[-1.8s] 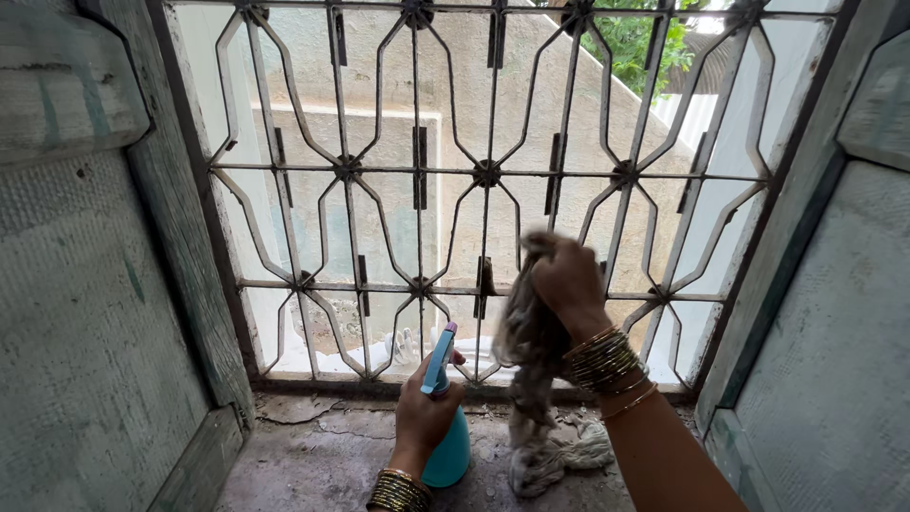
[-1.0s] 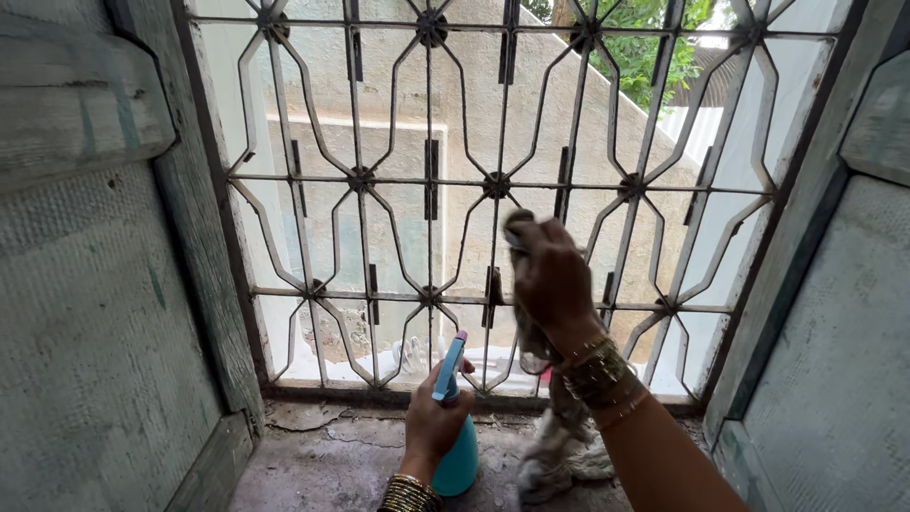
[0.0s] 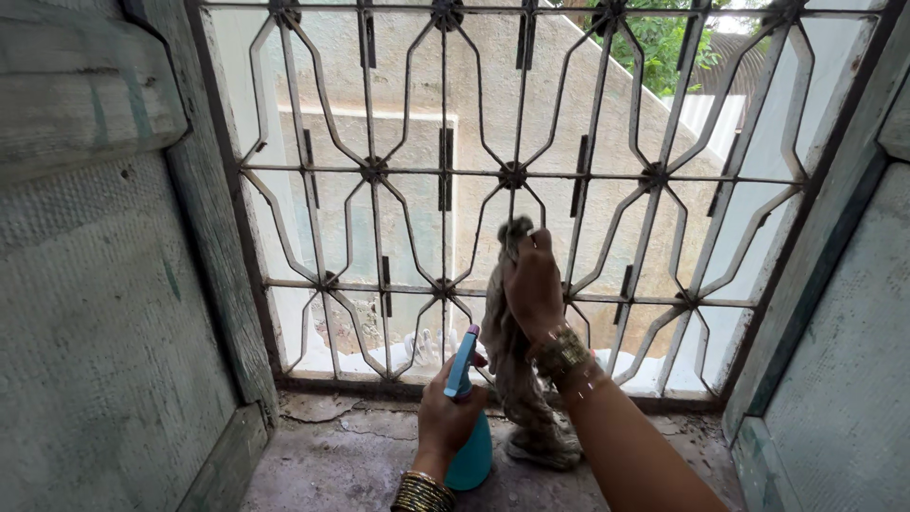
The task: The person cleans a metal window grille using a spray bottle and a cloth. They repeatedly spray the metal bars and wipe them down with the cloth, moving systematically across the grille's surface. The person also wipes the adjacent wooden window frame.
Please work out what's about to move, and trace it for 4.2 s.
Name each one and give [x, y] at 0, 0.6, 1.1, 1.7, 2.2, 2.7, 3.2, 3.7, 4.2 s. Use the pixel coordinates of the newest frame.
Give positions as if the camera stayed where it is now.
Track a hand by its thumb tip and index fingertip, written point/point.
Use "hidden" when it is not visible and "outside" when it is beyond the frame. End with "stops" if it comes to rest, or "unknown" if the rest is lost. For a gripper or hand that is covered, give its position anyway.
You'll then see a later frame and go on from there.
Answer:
blue spray bottle: [465, 421] [463, 419] [424, 427] [402, 399] [384, 408] [342, 431] stops
long grey-brown cloth: [512, 348] [505, 362] [492, 355] [484, 360] [479, 358] [446, 327] [467, 337] [406, 324] [408, 348]
left hand: [479, 386]/[479, 363] [482, 386]/[476, 356] [436, 383]/[436, 357] [431, 325]/[421, 343] [412, 345]/[400, 361] [348, 374]/[345, 364] [344, 379]/[344, 365] stops
right hand: [510, 255]/[515, 241] [488, 253]/[481, 220] [469, 236]/[467, 226] [488, 261]/[468, 243] [492, 251]/[476, 234] [447, 224]/[443, 182] [438, 211]/[428, 185] [387, 200]/[368, 165] [416, 243]/[398, 209]

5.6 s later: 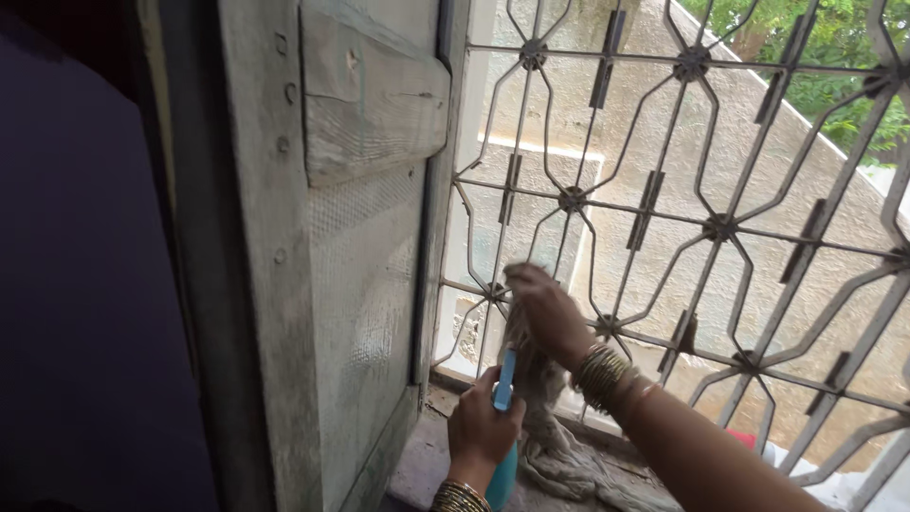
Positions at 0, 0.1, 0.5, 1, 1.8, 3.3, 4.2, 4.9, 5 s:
blue spray bottle: [502, 435] [502, 437] [497, 404] [497, 427] [492, 390] [500, 360] stops
long grey-brown cloth: [540, 387] [538, 365] [456, 306] [498, 332] [676, 321] [607, 304] [732, 277] [791, 327] [768, 332]
left hand: [518, 397]/[505, 367] [518, 398]/[506, 372] [510, 406]/[511, 384] [514, 392]/[500, 370] [502, 401]/[500, 379] [510, 319]/[459, 262] [633, 197]/[601, 150] [638, 200]/[604, 147] [639, 202]/[605, 149]
right hand: [515, 296]/[503, 283] [515, 258]/[499, 240] [465, 217]/[461, 185] [492, 254]/[470, 239] [646, 180]/[610, 132] [589, 206]/[577, 185] [772, 149]/[744, 94] [787, 107]/[793, 30] [762, 182]/[745, 118]

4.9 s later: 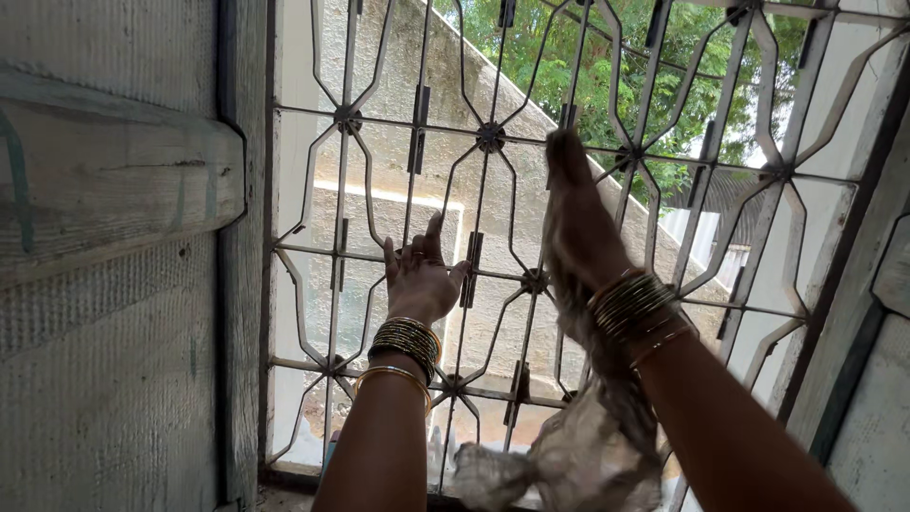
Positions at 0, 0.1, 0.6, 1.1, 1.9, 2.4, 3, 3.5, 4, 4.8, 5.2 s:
long grey-brown cloth: [590, 384] [578, 387] [590, 347] [631, 357] [640, 382] [738, 410] [705, 394] [687, 393] [741, 394] [690, 414] [778, 445]
left hand: [465, 264]/[430, 213] [466, 265]/[431, 215] [465, 264]/[434, 211] [469, 269]/[437, 218] [472, 269]/[441, 218] [475, 266]/[443, 218] [473, 267]/[441, 218] [474, 268]/[443, 222] stops
right hand: [564, 185]/[556, 122] [560, 247]/[538, 191] [608, 197]/[613, 137] [651, 220]/[667, 145] [662, 240]/[675, 190] [757, 191]/[776, 137] [772, 239]/[763, 235] [728, 278]/[724, 266] [760, 228]/[749, 207] [750, 296]/[751, 260] [809, 234]/[808, 201]

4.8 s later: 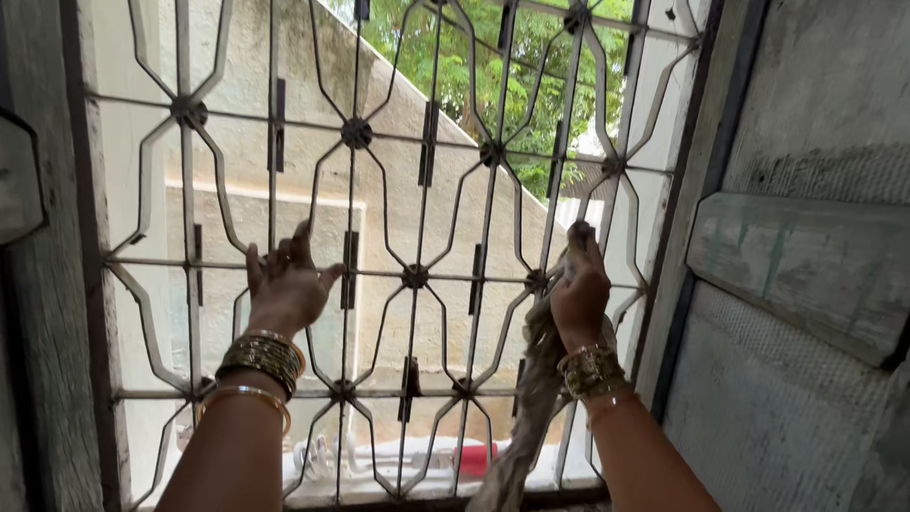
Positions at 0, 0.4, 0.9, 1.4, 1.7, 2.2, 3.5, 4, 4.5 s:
long grey-brown cloth: [539, 370] [601, 383] [603, 374] [587, 431] [560, 373] [477, 399] [328, 357] [322, 336] [250, 291]
left hand: [339, 265]/[304, 221] [339, 263]/[302, 219] [340, 260]/[304, 218] [337, 259]/[301, 217] [335, 260]/[296, 218] [328, 262]/[288, 215] [321, 272]/[283, 226] [307, 220]/[297, 219] [289, 208]/[304, 177]
right hand: [577, 261]/[575, 231] [612, 206]/[608, 178] [648, 228]/[650, 187] [613, 294]/[619, 250] [558, 182]/[556, 145] [475, 272]/[462, 262] [356, 276]/[342, 259] [396, 212]/[380, 182] [463, 178]/[471, 135]

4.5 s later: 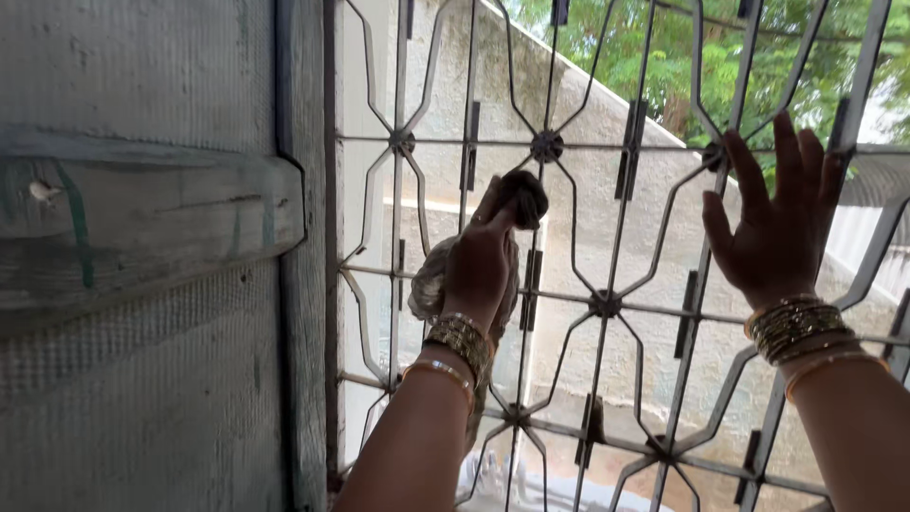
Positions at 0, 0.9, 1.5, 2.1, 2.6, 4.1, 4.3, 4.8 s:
long grey-brown cloth: [462, 306] [456, 375] [406, 373] [402, 329] [368, 338] [399, 361] [411, 321] [402, 351]
left hand: [503, 228]/[519, 197] [457, 263]/[474, 231] [409, 231]/[417, 188] [426, 194]/[429, 185] [394, 175]/[408, 165] [431, 247]/[431, 247] [420, 187]/[431, 179] [420, 174]/[415, 179]
right hand: [710, 196]/[730, 141] [728, 200]/[749, 156] [711, 199]/[735, 148] [722, 191]/[748, 135] [707, 193]/[731, 139] [719, 189]/[744, 137] [718, 190]/[747, 135] [706, 185]/[733, 140]

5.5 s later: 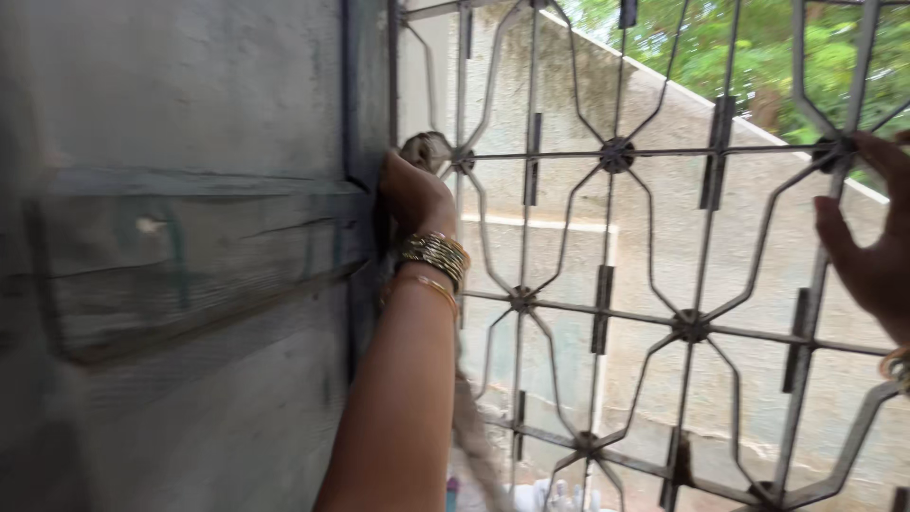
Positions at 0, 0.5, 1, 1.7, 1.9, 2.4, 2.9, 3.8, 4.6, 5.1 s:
long grey-brown cloth: [464, 370] [443, 344] [433, 372] [478, 317] [488, 294] [533, 307] [583, 225] [607, 311] [691, 357] [695, 389]
left hand: [408, 160]/[410, 157] [435, 185]/[429, 172] [431, 208]/[428, 220] [497, 146]/[501, 149] [514, 91]/[520, 101] [560, 140]/[573, 147] [710, 104]/[705, 100] [692, 126]/[699, 127] [784, 165]/[817, 146] [802, 211]/[800, 188]
right hand: [813, 201]/[850, 149] [811, 203]/[846, 153] [822, 202]/[867, 155] [823, 207]/[856, 165] [826, 205]/[862, 162] [809, 200]/[855, 157] [812, 202]/[856, 146] [814, 207]/[864, 153] [828, 206]/[886, 149] [819, 213]/[881, 152]

